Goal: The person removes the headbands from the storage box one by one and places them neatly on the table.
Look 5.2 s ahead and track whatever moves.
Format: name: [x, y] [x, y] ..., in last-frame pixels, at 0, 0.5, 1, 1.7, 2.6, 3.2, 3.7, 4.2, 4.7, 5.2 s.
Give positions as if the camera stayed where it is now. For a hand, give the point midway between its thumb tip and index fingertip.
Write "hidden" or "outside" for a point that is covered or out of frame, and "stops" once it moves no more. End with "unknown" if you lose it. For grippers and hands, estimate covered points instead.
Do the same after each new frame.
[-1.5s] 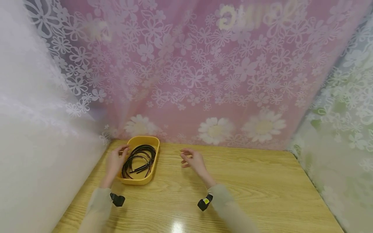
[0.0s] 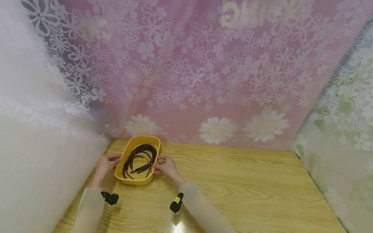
yellow plastic storage box: [139, 160] [144, 160] [150, 161] [159, 162] [171, 164] [180, 165] [188, 167] [195, 168] [202, 170] [203, 171]
left hand: [126, 158] [131, 157] [137, 158] [147, 159] [159, 161] [167, 162] [174, 163] [182, 165] [187, 167] [188, 165]
right hand: [159, 162] [164, 162] [171, 163] [180, 165] [194, 166] [202, 167] [210, 169] [218, 170] [224, 171] [225, 167]

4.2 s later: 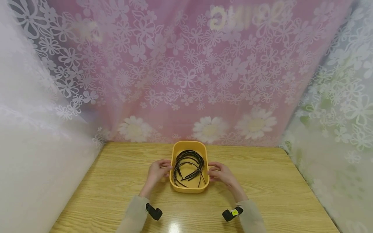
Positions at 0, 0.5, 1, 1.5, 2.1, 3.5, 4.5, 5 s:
yellow plastic storage box: [189, 167] [196, 169] [197, 169] [197, 169] [197, 175] [198, 183] stops
left hand: [176, 164] [181, 166] [182, 165] [183, 164] [182, 169] [181, 170] unknown
right hand: [211, 167] [217, 169] [218, 165] [218, 163] [219, 167] [220, 175] [215, 161] [201, 172]

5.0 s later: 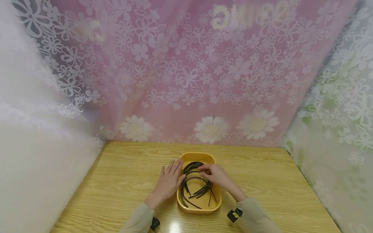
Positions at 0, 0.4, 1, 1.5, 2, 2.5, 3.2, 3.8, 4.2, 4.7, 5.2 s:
black toothed headband: [196, 190] [196, 190] [196, 191] [198, 191] [199, 188] [201, 178] [207, 168] [217, 159] [225, 155] [231, 153] [232, 157]
right hand: [202, 172] [200, 176] [201, 178] [204, 178] [208, 174] [213, 164] [221, 155] [232, 149] [240, 146] [245, 146] [246, 149]

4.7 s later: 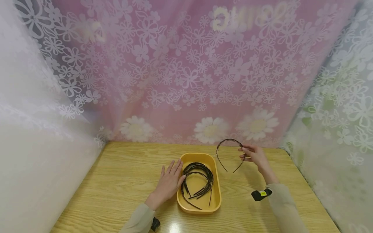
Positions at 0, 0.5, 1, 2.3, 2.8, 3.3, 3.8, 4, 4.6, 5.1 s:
black toothed headband: [231, 153] [232, 157] [231, 161] stops
right hand: [245, 146] [246, 150] [245, 154] [244, 159] [245, 155] [244, 147] [237, 145] [232, 146] [215, 151] [207, 160]

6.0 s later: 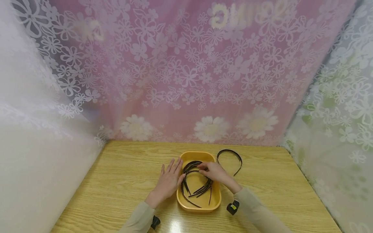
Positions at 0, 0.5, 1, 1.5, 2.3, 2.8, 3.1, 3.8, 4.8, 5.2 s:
black toothed headband: [197, 186] [196, 189] [197, 187] [202, 176] [208, 169] [223, 163] [232, 161] [249, 160] [262, 165] [262, 166]
right hand: [202, 169] [201, 174] [203, 172] [210, 162] [218, 154] [233, 149] [244, 148] [261, 149] [274, 156] [274, 157]

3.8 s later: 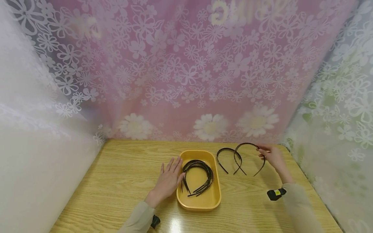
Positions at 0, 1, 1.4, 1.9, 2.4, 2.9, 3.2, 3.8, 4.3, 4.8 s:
black toothed headband: [249, 158] [262, 163] stops
right hand: [261, 146] [274, 153] [273, 155] [272, 156] [273, 157] [274, 153] [269, 148] [254, 144] [239, 143] [221, 146]

